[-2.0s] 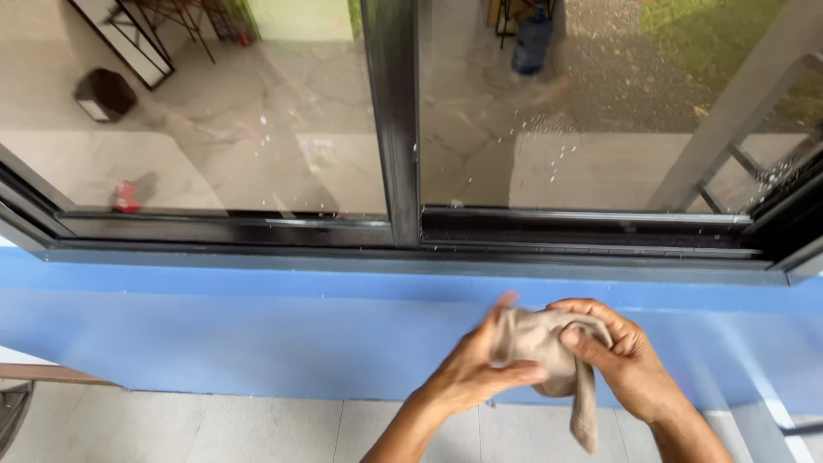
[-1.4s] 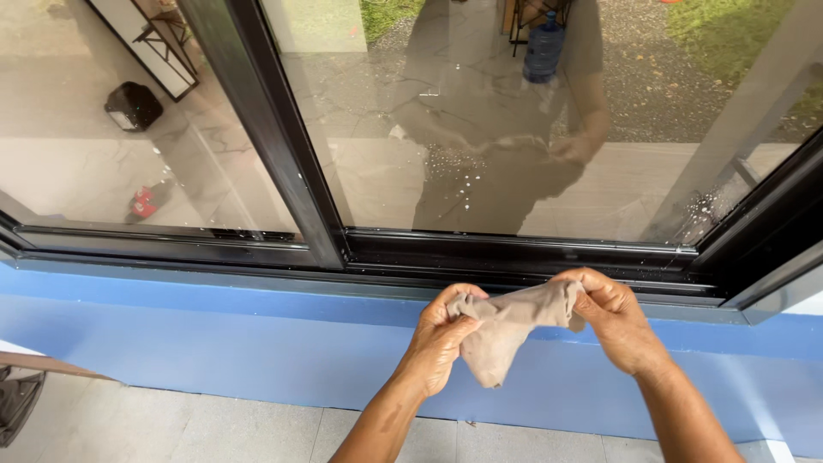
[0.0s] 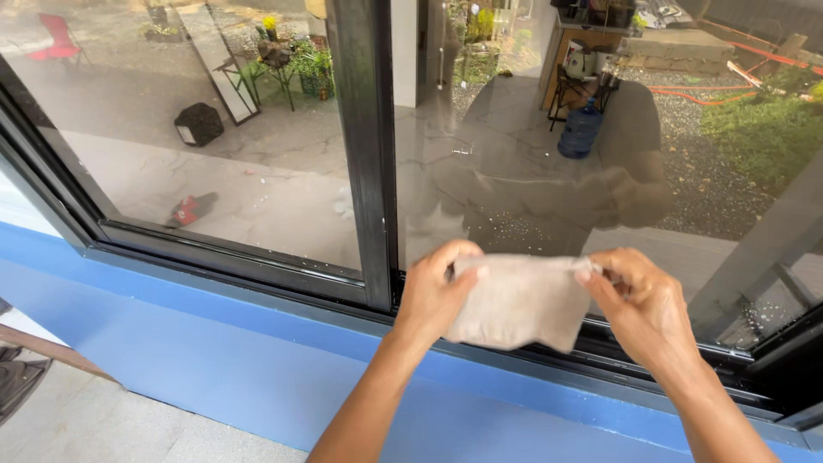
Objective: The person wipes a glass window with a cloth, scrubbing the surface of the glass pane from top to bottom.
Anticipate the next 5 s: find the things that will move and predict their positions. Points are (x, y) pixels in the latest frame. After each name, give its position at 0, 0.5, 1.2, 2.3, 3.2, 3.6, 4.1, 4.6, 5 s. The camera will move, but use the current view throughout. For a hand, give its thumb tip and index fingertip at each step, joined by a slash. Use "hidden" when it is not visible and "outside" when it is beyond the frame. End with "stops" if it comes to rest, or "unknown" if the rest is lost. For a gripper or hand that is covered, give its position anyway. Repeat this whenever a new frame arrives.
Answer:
beige cleaning cloth: (518, 301) (541, 254) (529, 251) (498, 264) (520, 292) (545, 305) (564, 294) (556, 293) (564, 302)
left hand: (477, 273)/(480, 260) (507, 240)/(516, 237) (541, 260)/(536, 238) (495, 284)/(490, 255) (532, 309)/(523, 281) (543, 321)/(544, 291) (589, 324)/(584, 287) (553, 321)/(567, 290) (564, 320)/(571, 295)
right hand: (584, 274)/(580, 276) (576, 228)/(596, 232) (518, 300)/(522, 272) (509, 291)/(509, 267) (533, 316)/(534, 297) (616, 324)/(624, 306) (632, 293)/(653, 289) (550, 332)/(580, 303) (567, 327)/(589, 307)

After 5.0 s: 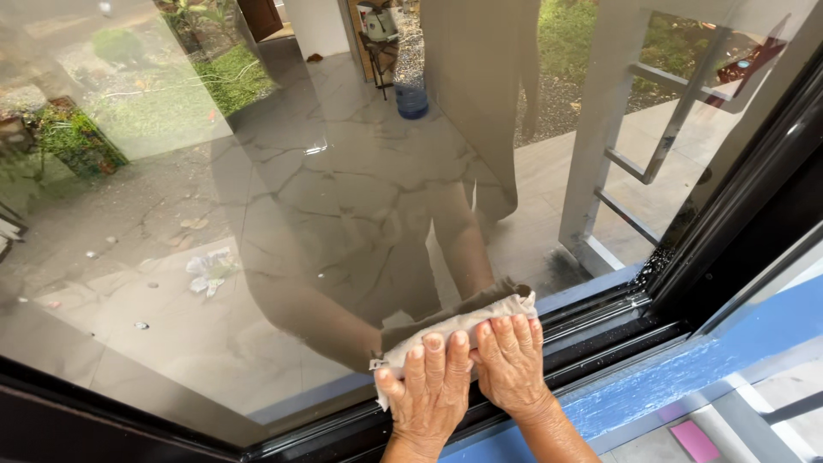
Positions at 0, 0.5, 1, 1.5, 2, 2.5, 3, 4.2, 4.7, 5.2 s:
beige cleaning cloth: (458, 337) (554, 307) (591, 287) (596, 242) (599, 238) (600, 248) (580, 230) (559, 231) (532, 239) (553, 249)
left hand: (468, 358)/(459, 340) (552, 333)/(566, 305) (584, 319)/(615, 284) (595, 276)/(627, 235) (578, 275)/(609, 241) (551, 243)/(577, 262) (631, 253)/(641, 259) (576, 296)/(579, 237) (574, 266)/(557, 233) (558, 272)/(548, 229)
right hand: (474, 355)/(484, 326) (562, 320)/(582, 295) (597, 305)/(625, 277) (596, 264)/(636, 228) (587, 266)/(625, 223) (594, 270)/(617, 216) (575, 237)/(597, 198) (563, 272)/(594, 209) (518, 251)/(540, 205) (664, 234)/(670, 197)

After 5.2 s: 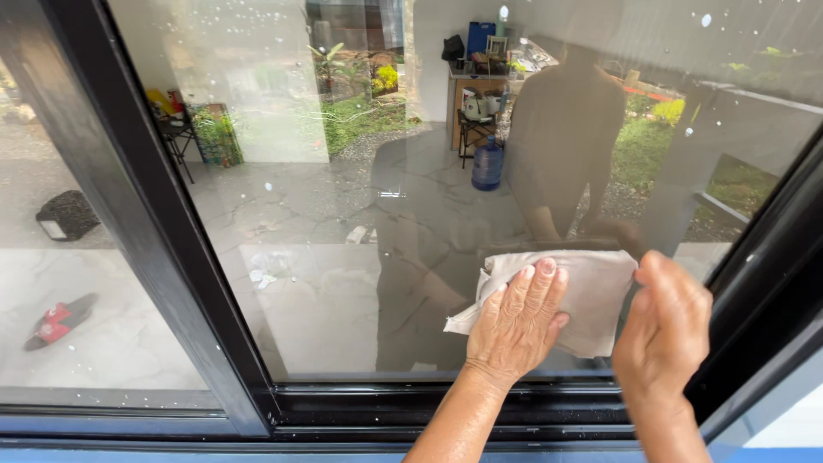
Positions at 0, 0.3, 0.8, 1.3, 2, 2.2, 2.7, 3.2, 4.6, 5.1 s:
beige cleaning cloth: (563, 296) (552, 296) (553, 293) (553, 296) (544, 283) (548, 285) (556, 288) (550, 280) (545, 270) (545, 273)
left hand: (565, 318)/(561, 276) (560, 309)/(578, 284) (562, 305)/(580, 277) (562, 308)/(579, 280) (547, 311)/(563, 277) (547, 322)/(560, 280) (509, 302)/(502, 288) (471, 310)/(469, 298) (501, 268)/(506, 236) (497, 277)/(511, 223)
right hand: (644, 293)/(653, 265) (633, 270)/(626, 270) (642, 265)/(638, 248) (678, 241)/(674, 251) (568, 302)/(582, 268) (562, 305)/(584, 271) (552, 312)/(585, 266) (487, 301)/(575, 251) (524, 319)/(554, 246) (527, 320)/(527, 311)

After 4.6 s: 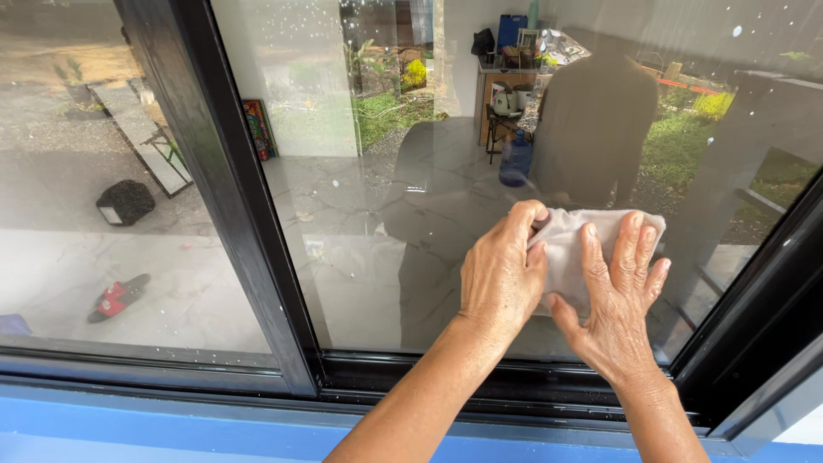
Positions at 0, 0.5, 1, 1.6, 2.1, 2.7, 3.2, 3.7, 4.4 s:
beige cleaning cloth: (579, 255) (578, 258) (577, 268) (573, 283) (545, 270) (547, 267) (553, 269) (545, 269) (435, 253)
left hand: (535, 252)/(542, 220) (531, 259)/(547, 207) (546, 241)/(545, 230) (541, 259)/(535, 239) (504, 230)/(507, 229) (558, 251)/(564, 248) (560, 275)/(577, 241) (547, 296)/(564, 254) (434, 266)/(434, 228)
right hand: (555, 303)/(588, 232) (558, 305)/(559, 297) (569, 315)/(563, 309) (600, 263)/(604, 238) (558, 252)/(538, 240) (557, 257)/(550, 259) (565, 301)/(577, 268) (555, 296)/(567, 276) (446, 274)/(444, 236)

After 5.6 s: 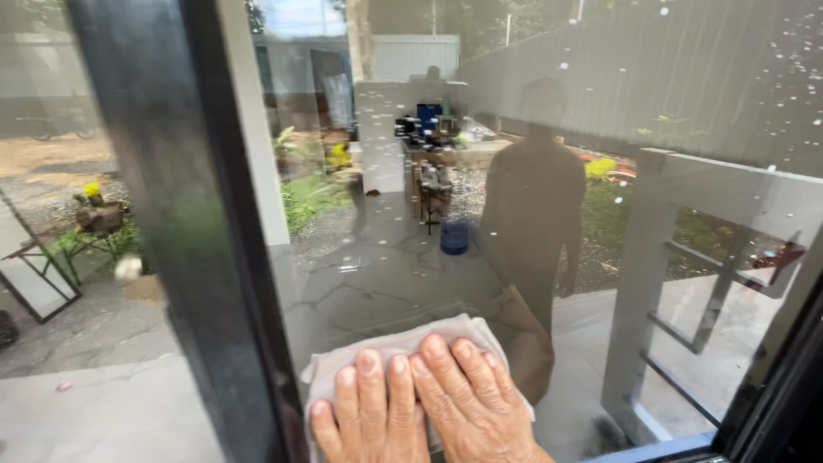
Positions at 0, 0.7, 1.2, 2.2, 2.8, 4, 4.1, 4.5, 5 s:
beige cleaning cloth: (405, 367) (693, 242) (753, 186) (693, 172) (424, 185) (608, 21) (665, 14) outside outside
left hand: (421, 402)/(396, 358) (698, 267)/(721, 212) (762, 213)/(796, 156) (696, 190)/(709, 122) (430, 205)/(393, 133) (636, 46)/outside (694, 43)/outside outside outside
right hand: (428, 401)/(415, 362) (712, 267)/(719, 225) (775, 219)/(793, 167) (710, 195)/(715, 137) (439, 209)/(419, 138) (668, 41)/outside (724, 38)/outside outside outside

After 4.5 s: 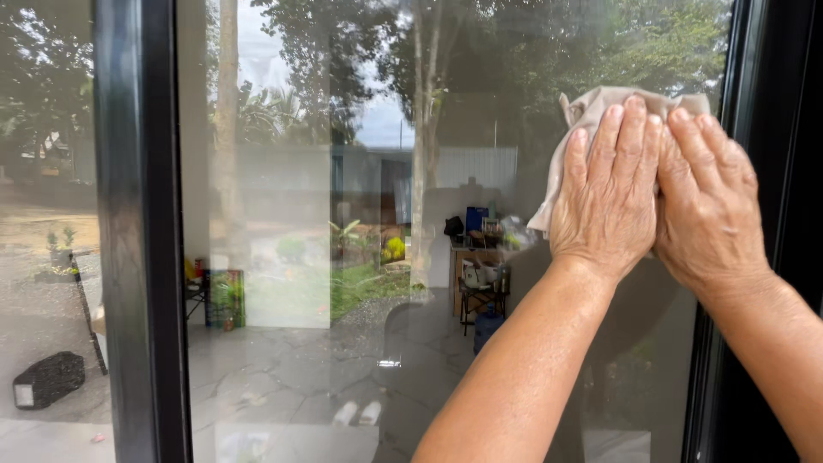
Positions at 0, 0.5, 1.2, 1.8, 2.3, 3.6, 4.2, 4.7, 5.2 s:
beige cleaning cloth: (626, 154) (652, 120) (517, 124) (337, 102) (322, 159) (621, 157) (650, 177) (645, 217) (616, 307)
left hand: (644, 176)/(655, 116) (661, 142)/(680, 79) (519, 152)/(513, 91) (338, 114)/(318, 57) (322, 154)/(303, 106) (629, 180)/(639, 120) (649, 191)/(662, 139) (649, 250)/(650, 199) (617, 345)/(620, 295)
right hand: (652, 177)/(655, 125) (664, 145)/(690, 95) (523, 164)/(525, 98) (337, 124)/(314, 55) (310, 148)/(284, 90) (632, 185)/(646, 141) (653, 192)/(676, 153) (647, 248)/(665, 207) (631, 350)/(634, 300)

